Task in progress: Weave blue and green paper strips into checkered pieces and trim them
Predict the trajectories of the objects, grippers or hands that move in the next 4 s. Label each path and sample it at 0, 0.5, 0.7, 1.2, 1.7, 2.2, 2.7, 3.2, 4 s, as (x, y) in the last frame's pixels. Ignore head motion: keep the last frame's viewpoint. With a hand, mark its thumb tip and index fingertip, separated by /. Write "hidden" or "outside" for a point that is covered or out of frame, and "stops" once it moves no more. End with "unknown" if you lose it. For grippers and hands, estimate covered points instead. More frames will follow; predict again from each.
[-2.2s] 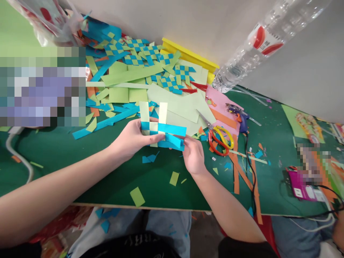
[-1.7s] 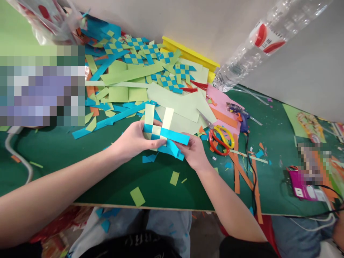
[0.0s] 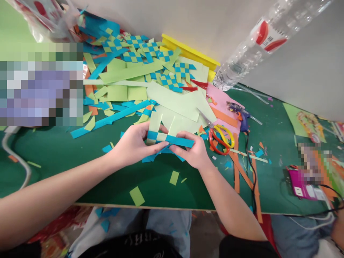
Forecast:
blue and green woven paper piece: (166, 140) (166, 135) (166, 135) (167, 137) (169, 136) (168, 137) (170, 132) (171, 132) (168, 133)
left hand: (169, 144)/(164, 136) (169, 140)/(166, 136) (167, 139)/(165, 131) (168, 143)/(165, 135) (168, 142)/(163, 145) (168, 145)/(165, 141) (168, 143)/(169, 137) (170, 148)/(171, 139) (168, 144)/(165, 140)
right hand: (170, 148)/(172, 142) (172, 142)/(173, 139) (172, 142)/(173, 136) (171, 145)/(172, 143) (174, 143)/(176, 144) (173, 144)/(177, 142) (175, 139)/(176, 140) (174, 139)/(171, 143) (171, 143)/(170, 149)

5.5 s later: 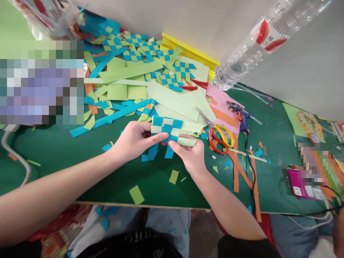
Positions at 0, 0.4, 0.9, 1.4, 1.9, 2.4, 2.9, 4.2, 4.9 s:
blue and green woven paper piece: (168, 131) (168, 131) (169, 132) (169, 132) (168, 131) (170, 129) (173, 133) (173, 133) (175, 142)
left hand: (168, 136)/(165, 139) (169, 136)/(166, 138) (169, 138)/(167, 140) (169, 139)/(167, 142) (168, 136)/(166, 137) (165, 128)/(159, 130) (166, 131)/(162, 135) (165, 130)/(163, 132) (160, 141)/(167, 142)
right hand: (170, 143)/(169, 143) (167, 147)/(169, 140) (167, 146)/(169, 140) (168, 145)/(168, 140) (170, 144)/(170, 136) (180, 135)/(180, 130) (178, 137)/(179, 134) (179, 136)/(181, 133) (186, 145)/(185, 140)

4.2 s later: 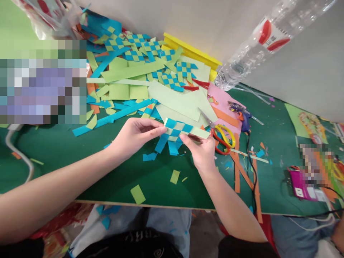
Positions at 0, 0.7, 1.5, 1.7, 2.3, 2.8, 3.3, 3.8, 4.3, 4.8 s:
blue and green woven paper piece: (175, 133) (176, 142) (177, 143) (176, 144) (174, 145) (173, 146) stops
left hand: (167, 129)/(165, 132) (162, 141)/(168, 142) (163, 147)/(169, 147) (164, 148)/(171, 147) (165, 145)/(169, 147) (165, 146)/(168, 148) (164, 145)/(169, 147) (164, 144)/(170, 144) (165, 149)/(168, 149) (163, 151)/(169, 152)
right hand: (180, 136)/(182, 133) (187, 145)/(187, 140) (188, 142)/(184, 141) (187, 143)/(184, 141) (183, 145)/(180, 145) (181, 147)/(178, 145) (183, 144)/(180, 142) (179, 150)/(179, 143) (173, 149)/(174, 145) (183, 138)/(185, 141)

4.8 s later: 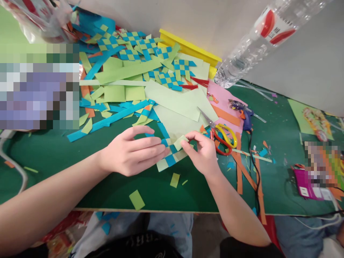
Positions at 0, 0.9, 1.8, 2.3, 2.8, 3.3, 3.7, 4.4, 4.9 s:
blue and green woven paper piece: (169, 150) (167, 149) (171, 142) (176, 131) (167, 134) (167, 134) (167, 135) (161, 136) (161, 138)
left hand: (161, 155)/(167, 156) (158, 155)/(160, 156) (158, 147)/(165, 150) (164, 137)/(169, 132) (168, 142)/(164, 140) (167, 141)/(162, 141) (170, 143)/(167, 136) (170, 143)/(167, 141) (169, 148)/(166, 145)
right hand: (182, 141)/(185, 143) (176, 148)/(180, 147) (181, 140)/(179, 143) (190, 136)/(188, 136) (182, 139)/(180, 138) (182, 140)/(179, 140) (180, 140)/(180, 141) (173, 142)/(172, 139) (173, 142)/(169, 138)

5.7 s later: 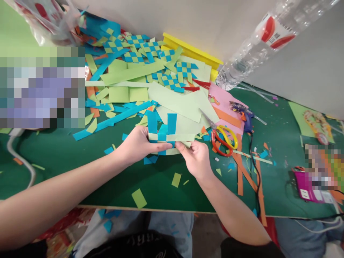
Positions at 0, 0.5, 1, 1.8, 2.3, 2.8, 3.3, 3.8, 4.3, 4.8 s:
blue and green woven paper piece: (164, 138) (171, 134) (177, 129) (175, 129) (176, 130) (179, 133) (180, 133) (179, 133) (182, 134) (179, 133)
left hand: (172, 147)/(167, 146) (173, 142)/(171, 140) (166, 127)/(166, 133) (163, 132)/(162, 133) (167, 137)/(163, 135) (170, 141)/(166, 139) (169, 138)/(168, 139) (168, 138)/(168, 140) (171, 136)/(171, 147) (175, 144)/(169, 149)
right hand: (176, 142)/(172, 147) (182, 138)/(180, 136) (188, 135)/(186, 134) (189, 134)/(188, 135) (184, 140)/(190, 132) (177, 143)/(175, 136) (180, 138)/(176, 140) (179, 140)/(176, 142) (180, 140)/(179, 141) (180, 139)/(177, 144)

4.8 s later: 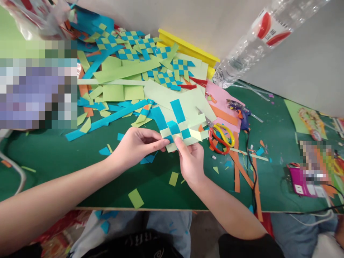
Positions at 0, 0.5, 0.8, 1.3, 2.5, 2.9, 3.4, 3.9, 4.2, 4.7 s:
blue and green woven paper piece: (176, 132) (175, 133) (174, 133) (173, 133) (160, 126) (164, 130) (162, 132) (163, 133) (162, 132) (160, 130)
left hand: (171, 143)/(166, 148) (171, 144)/(165, 149) (172, 148)/(166, 152) (172, 149)/(166, 152) (165, 135)/(156, 143) (168, 136)/(167, 137) (168, 139)/(162, 145) (168, 140)/(154, 150) (167, 139)/(158, 145) (164, 137)/(156, 143)
right hand: (177, 138)/(174, 143) (178, 138)/(175, 145) (179, 138)/(176, 143) (179, 138)/(177, 142) (189, 139)/(204, 133) (180, 137)/(183, 138) (176, 140)/(179, 138) (178, 139)/(177, 143) (179, 138)/(176, 141) (184, 138)/(179, 135)

